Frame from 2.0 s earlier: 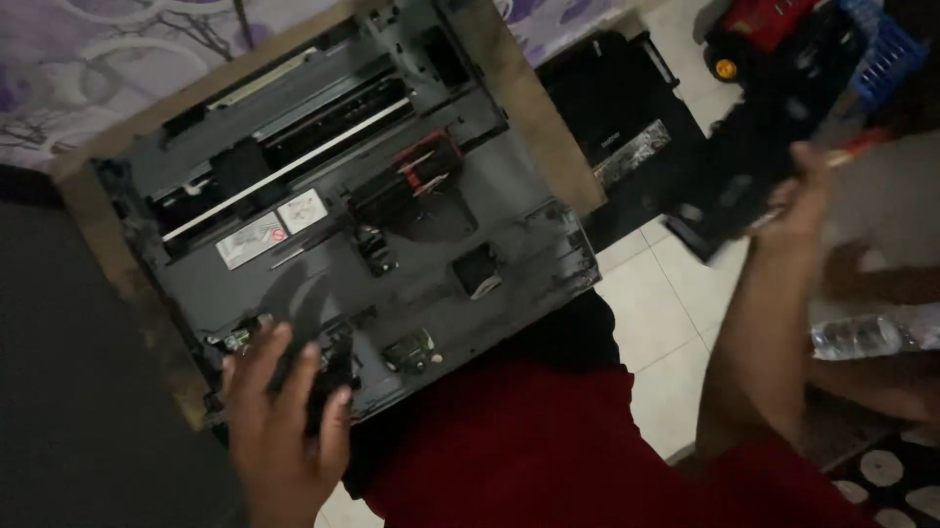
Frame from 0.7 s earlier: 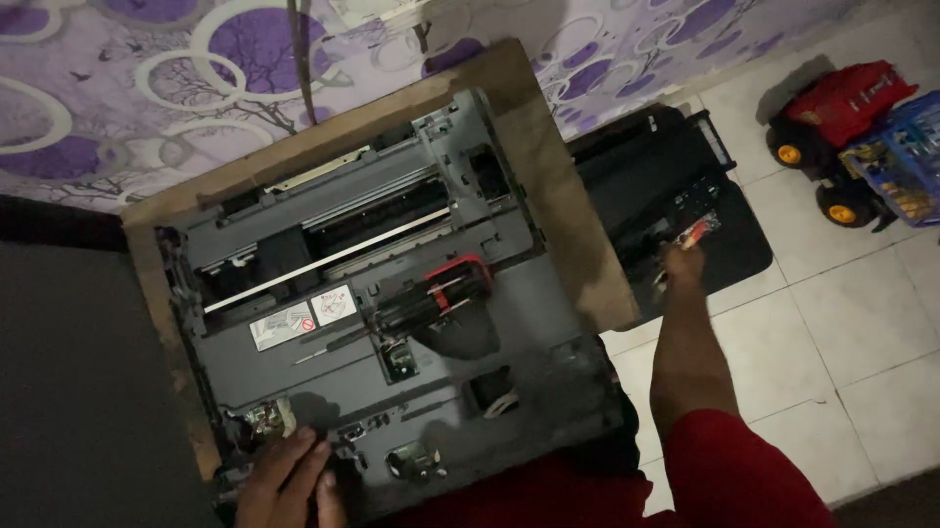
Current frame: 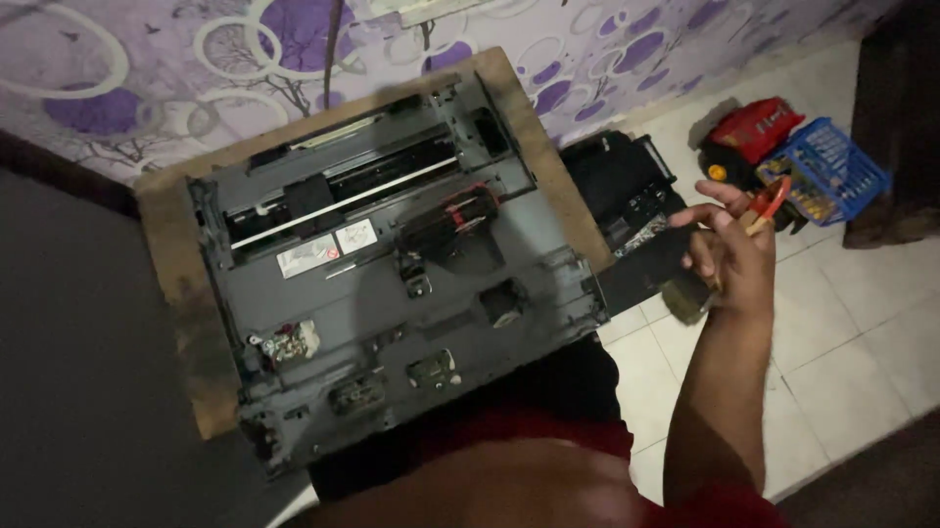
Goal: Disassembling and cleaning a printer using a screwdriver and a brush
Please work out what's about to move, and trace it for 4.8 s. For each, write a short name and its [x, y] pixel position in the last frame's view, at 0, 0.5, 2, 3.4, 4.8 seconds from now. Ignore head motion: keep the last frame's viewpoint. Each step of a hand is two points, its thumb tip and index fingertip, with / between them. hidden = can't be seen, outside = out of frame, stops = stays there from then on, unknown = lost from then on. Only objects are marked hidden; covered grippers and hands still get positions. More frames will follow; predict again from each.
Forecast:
grey printer body: [389, 271] [389, 271] [415, 276] [413, 249] [442, 265]
wooden paintbrush with red tip: [727, 252] [688, 277] [647, 300] [214, 292] [231, 300]
black and red screwdriver: [438, 227] [438, 227] [438, 227] [438, 227] [730, 292]
left hand: outside outside [248, 404]/[247, 337] [241, 313]/[192, 323] [325, 393]/[301, 355]
right hand: [720, 211]/[701, 187] [658, 243]/[650, 202] [597, 285]/[588, 277] [441, 269]/[421, 193] [723, 262]/[718, 262]

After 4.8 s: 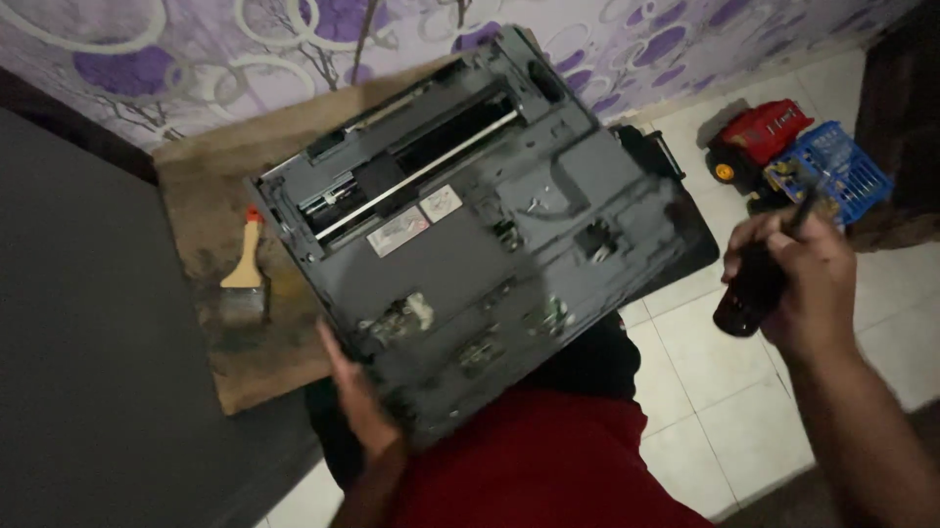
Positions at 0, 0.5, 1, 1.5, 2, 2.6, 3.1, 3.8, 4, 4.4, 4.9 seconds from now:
grey printer body: [463, 242] [491, 233] [540, 239] [556, 234] [535, 197] [546, 215] [479, 208] [448, 193] [450, 194] [418, 202] [427, 219]
black and red screwdriver: [764, 271] [660, 362] [734, 282] [705, 142] [699, 79] [721, 336] [680, 204] [647, 226] [645, 220] [614, 200] [616, 201]
left hand: [348, 365]/[320, 327] [282, 254]/[251, 211] [356, 349]/[345, 318] [506, 511]/[519, 415] [410, 339]/[419, 292] [374, 273]/[351, 253] [375, 393]/[325, 349] [346, 369]/[303, 334] [344, 379]/[291, 348] [339, 407]/[283, 378] [331, 421]/[312, 394]
right hand: [762, 240]/[757, 240] [649, 322]/[632, 292] [708, 244]/[686, 237] [661, 131]/[651, 144] [665, 89]/[659, 90] [698, 291]/[708, 226] [649, 176]/[629, 132] [617, 177]/[609, 135] [614, 175]/[605, 133] [583, 160]/[570, 122] [590, 170]/[577, 136]

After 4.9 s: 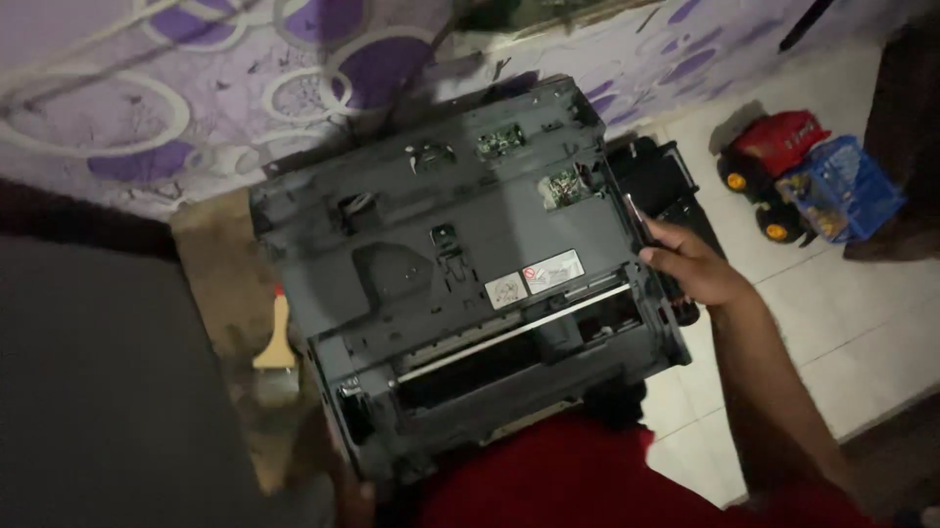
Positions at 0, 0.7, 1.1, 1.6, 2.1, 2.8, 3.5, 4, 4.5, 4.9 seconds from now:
grey printer body: [463, 279] [463, 272] [463, 284] [486, 334] stops
black and red screwdriver: [670, 282] [673, 293] [669, 298] [679, 401] [649, 447] [725, 438] [764, 347] [760, 348] [780, 370] [781, 353]
left hand: [363, 465]/[343, 439] [347, 452]/[344, 432] [338, 465]/[325, 429] [487, 493]/[483, 480] [578, 443]/[589, 440] [595, 466]/[601, 445] [695, 380]/[668, 365] [693, 379]/[666, 365] [692, 380]/[666, 369] [716, 384]/[669, 365]
right hand: [643, 248]/[627, 206] [637, 243]/[620, 203] [638, 247]/[618, 210] [679, 412]/[661, 414] [651, 483]/[600, 431] [756, 480]/[729, 385] [719, 386]/[730, 337] [710, 390]/[728, 326] [792, 429]/[776, 378] [738, 384]/[824, 327]

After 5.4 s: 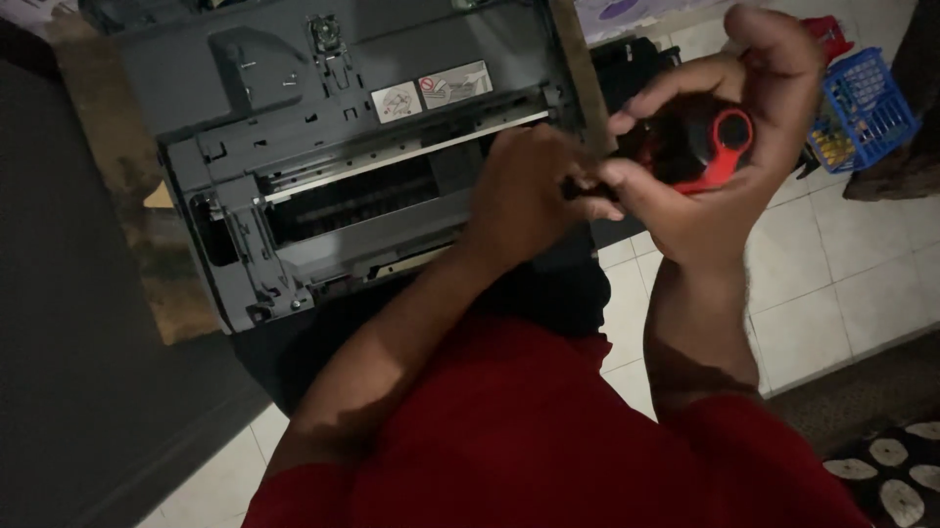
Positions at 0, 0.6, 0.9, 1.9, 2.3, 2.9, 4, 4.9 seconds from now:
black and red screwdriver: [680, 147] [666, 133] [677, 146] [673, 164] [698, 157] [687, 162] [701, 155] [692, 157]
left hand: [626, 220]/[589, 188] [618, 220]/[584, 191] [622, 220]/[583, 200] [613, 213]/[584, 191] [600, 205]/[601, 187] [604, 200]/[571, 198] [602, 205]/[601, 190] [611, 206]/[601, 193]
right hand: [592, 155]/[732, 36] [602, 162]/[725, 21] [579, 200]/[738, 22] [586, 208]/[700, 48] [617, 179]/[700, 54] [636, 192]/[668, 85] [656, 179]/[735, 56] [728, 188]/[663, 106]

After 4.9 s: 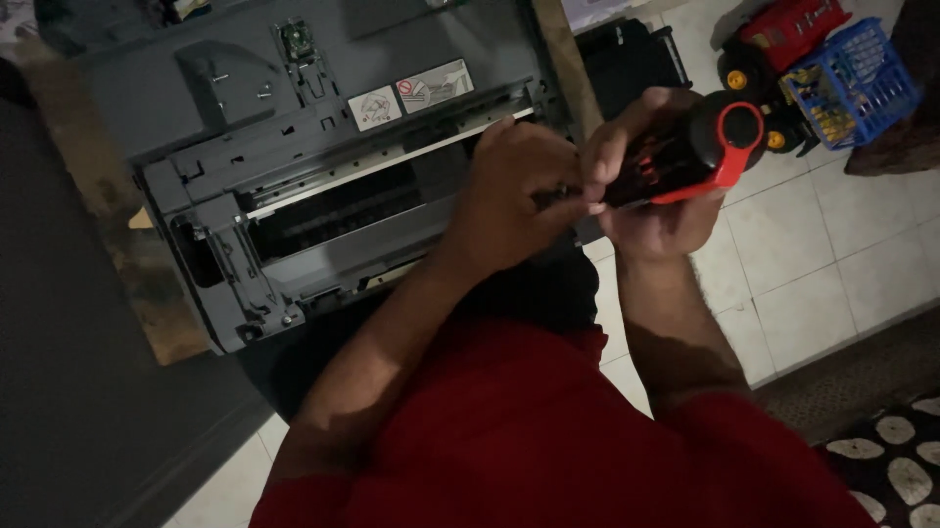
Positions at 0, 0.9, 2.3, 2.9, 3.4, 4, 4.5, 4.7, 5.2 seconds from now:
black and red screwdriver: [683, 153] [804, 156] [169, 270] [220, 291] [212, 285] [221, 307] [208, 319] [198, 326] [199, 321]
left hand: [602, 204]/[591, 191] [579, 218]/[577, 212] [248, 332]/[226, 345] [266, 334]/[246, 325] [261, 329]/[246, 319] [255, 333]/[240, 328] [236, 336]/[240, 347] [233, 353]/[242, 346] [242, 340]/[231, 342]
right hand: [720, 186]/[649, 101] [895, 199]/[861, 71] [99, 373]/[93, 308] [147, 408]/[113, 329] [139, 406]/[98, 318] [135, 417]/[74, 342] [120, 424]/[66, 348] [118, 432]/[65, 349] [129, 468]/[30, 349]

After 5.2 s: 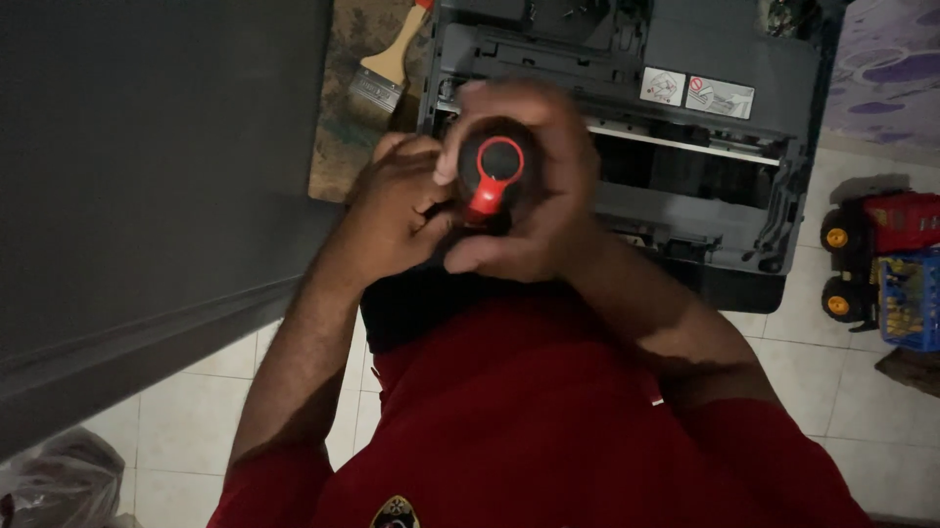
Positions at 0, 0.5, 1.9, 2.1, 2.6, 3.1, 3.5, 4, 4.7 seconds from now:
black and red screwdriver: [493, 173] [492, 150] [512, 167] [519, 189] [511, 176] [454, 169] [462, 167] [483, 168] [528, 218]
left hand: [450, 211]/[446, 207] [461, 204]/[445, 214] [474, 220]/[480, 217] [472, 218]/[469, 213] [466, 211]/[443, 215] [468, 221]/[459, 206] [491, 223]/[478, 180] [462, 206]/[474, 177] [472, 242]/[462, 233]
right hand: [446, 258]/[467, 115] [475, 206]/[435, 134] [457, 194]/[485, 30] [440, 239]/[516, 21] [431, 241]/[501, 24] [427, 227]/[485, 33] [426, 249]/[475, 60] [425, 202]/[431, 122] [517, 273]/[457, 194]

